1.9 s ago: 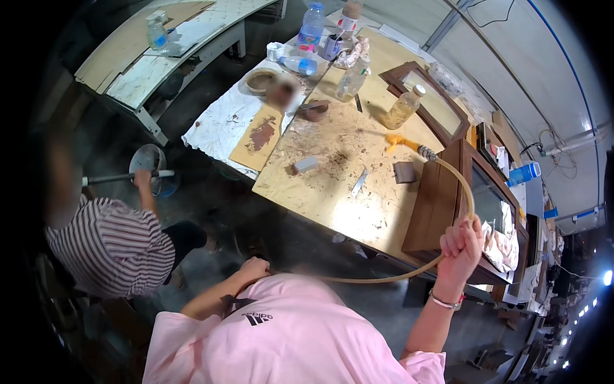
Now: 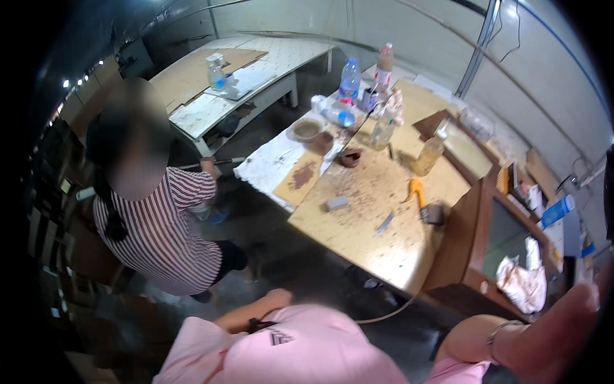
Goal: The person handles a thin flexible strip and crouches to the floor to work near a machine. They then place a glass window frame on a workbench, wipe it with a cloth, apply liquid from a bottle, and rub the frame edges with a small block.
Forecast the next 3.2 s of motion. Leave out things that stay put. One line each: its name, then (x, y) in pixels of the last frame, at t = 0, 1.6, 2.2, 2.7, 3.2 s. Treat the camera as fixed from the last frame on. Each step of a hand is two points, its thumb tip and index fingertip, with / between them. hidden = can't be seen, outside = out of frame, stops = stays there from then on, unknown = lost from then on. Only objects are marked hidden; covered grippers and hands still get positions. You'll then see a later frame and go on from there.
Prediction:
tan air hose with yellow blow gun: (391, 314) (401, 281) (412, 284) (418, 280) (417, 276)
left hand: (288, 303)/(285, 302) (273, 298)/(271, 296) (290, 307)/(285, 303) stops

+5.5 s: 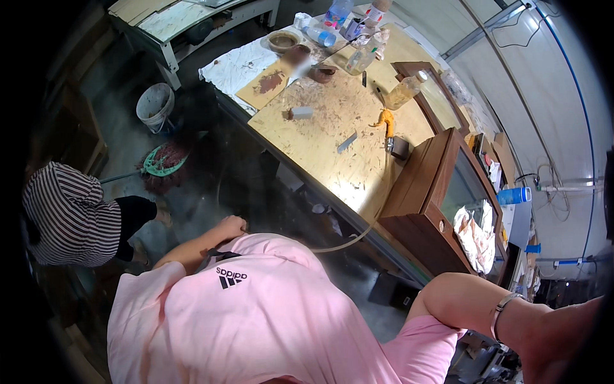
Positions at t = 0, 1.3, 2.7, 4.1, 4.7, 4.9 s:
tan air hose with yellow blow gun: (363, 235) (366, 239) (225, 199) (223, 224) (218, 237) (218, 242)
left hand: (244, 235)/(242, 231) (248, 213)/(250, 206) (212, 177)/(202, 179) (207, 175)/(209, 173) (208, 207)/(212, 206) (213, 214)/(216, 215)

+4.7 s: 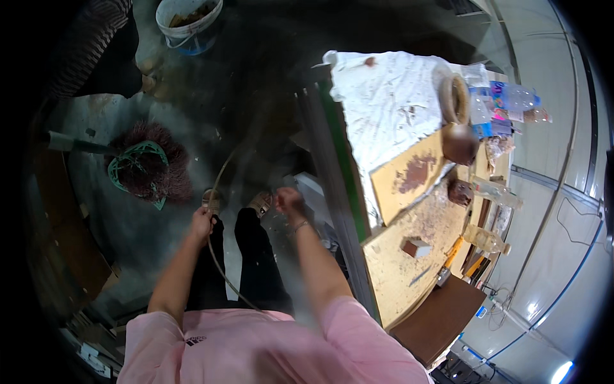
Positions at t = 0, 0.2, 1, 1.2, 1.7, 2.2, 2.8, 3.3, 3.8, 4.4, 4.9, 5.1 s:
tan air hose with yellow blow gun: (215, 259) (212, 261) (208, 232) (212, 224) (253, 99) (256, 100) (252, 122) (248, 109) (250, 95) (255, 100) (266, 108) (274, 114)
white board with green spots: hidden hidden (304, 139) (305, 138) (318, 142) (323, 138) (327, 137) (319, 142) (310, 153) (315, 134) (327, 136) (328, 138)
left hand: (210, 210)/(214, 210) (212, 216)/(216, 218) (217, 165)/(218, 166) (230, 142)/(230, 136) (242, 114)/(238, 103) (247, 105)/(247, 102) (228, 141)/(227, 139) (236, 120)/(232, 119) (231, 109)/(230, 105) (245, 106)/(246, 97) (280, 123)/(288, 115) (278, 130)/(288, 124)
right hand: (279, 189)/(277, 191) (301, 172)/(297, 174) (322, 154)/(316, 159) (317, 149)/(311, 155) (313, 144)/(309, 149) (310, 140)/(302, 147) (311, 138)/(303, 143) (306, 150)/(304, 152) (299, 182)/(295, 183) (302, 137)/(301, 143) (308, 138)/(299, 143) (308, 137)/(299, 142)

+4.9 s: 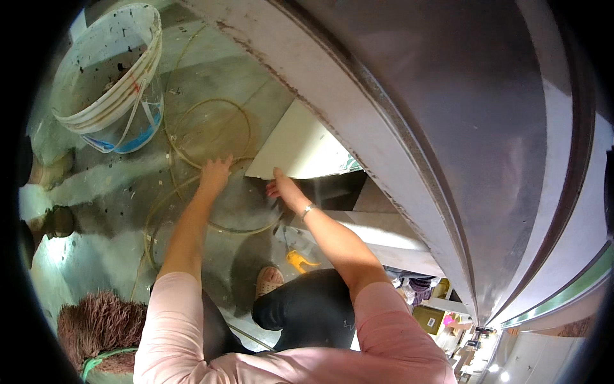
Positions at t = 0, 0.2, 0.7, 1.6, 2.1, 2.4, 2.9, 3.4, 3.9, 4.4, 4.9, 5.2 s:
tan air hose with yellow blow gun: (192, 165) (209, 167) (214, 168) (229, 212) (209, 192) (216, 185) (208, 206) (159, 270) (210, 186) (168, 179) (159, 226) (174, 282)
white board with green spots: (302, 149) (306, 150) (323, 132) (342, 126) (344, 124) (345, 121) (342, 121) (347, 116) (320, 135) (295, 151) (279, 170) hidden
left hand: (225, 174)/(228, 156) (227, 185)/(235, 169) (228, 189)/(236, 173) (229, 225)/(235, 206) (219, 209)/(224, 192) (226, 207)/(230, 198) (202, 219)/(202, 217) (155, 284)/(155, 281) (200, 202)/(202, 198) (177, 200)/(183, 187) (201, 229)/(202, 216) (246, 331)/(244, 320)
right hand: (277, 167)/(268, 183) (276, 167)/(267, 183) (275, 168)/(266, 182) (282, 169)/(274, 182) (281, 171)/(273, 184) (281, 171)/(273, 184) (276, 167)/(268, 176) (272, 165)/(265, 174) (279, 170)/(273, 179) (275, 172)/(269, 183) (254, 221)/(256, 226) (261, 308)/(261, 304)

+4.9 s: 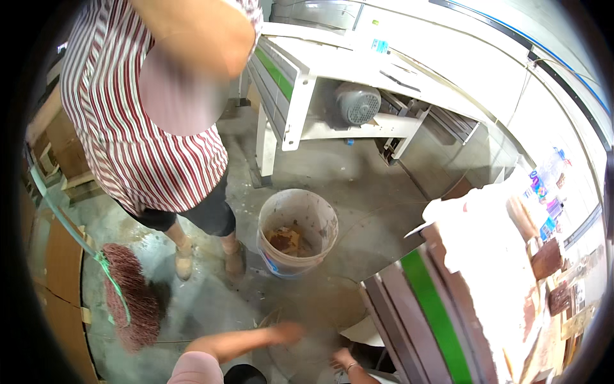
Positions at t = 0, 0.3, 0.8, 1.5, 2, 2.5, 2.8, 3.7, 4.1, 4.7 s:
tan air hose with yellow blow gun: (273, 322) (261, 351) outside hidden hidden hidden hidden hidden hidden hidden
left hand: (298, 339)/(302, 333) outside outside unknown
right hand: (329, 353)/(328, 357) outside outside unknown

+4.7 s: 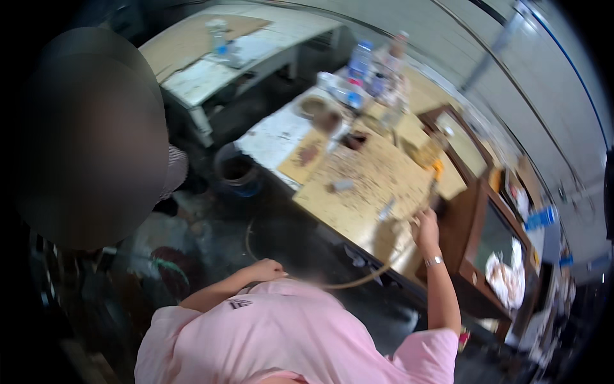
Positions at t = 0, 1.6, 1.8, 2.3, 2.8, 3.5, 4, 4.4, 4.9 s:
tan air hose with yellow blow gun: (369, 277) (382, 257) stops
left hand: (285, 276)/(280, 274) (259, 260)/(257, 260) (259, 219)/(257, 218) (283, 150)/(279, 147) stops
right hand: (412, 223)/(414, 217) (406, 250)/(407, 236) (450, 247)/(452, 233) (452, 266)/(454, 256) (446, 256)/(448, 251) (450, 264)/(452, 257) stops

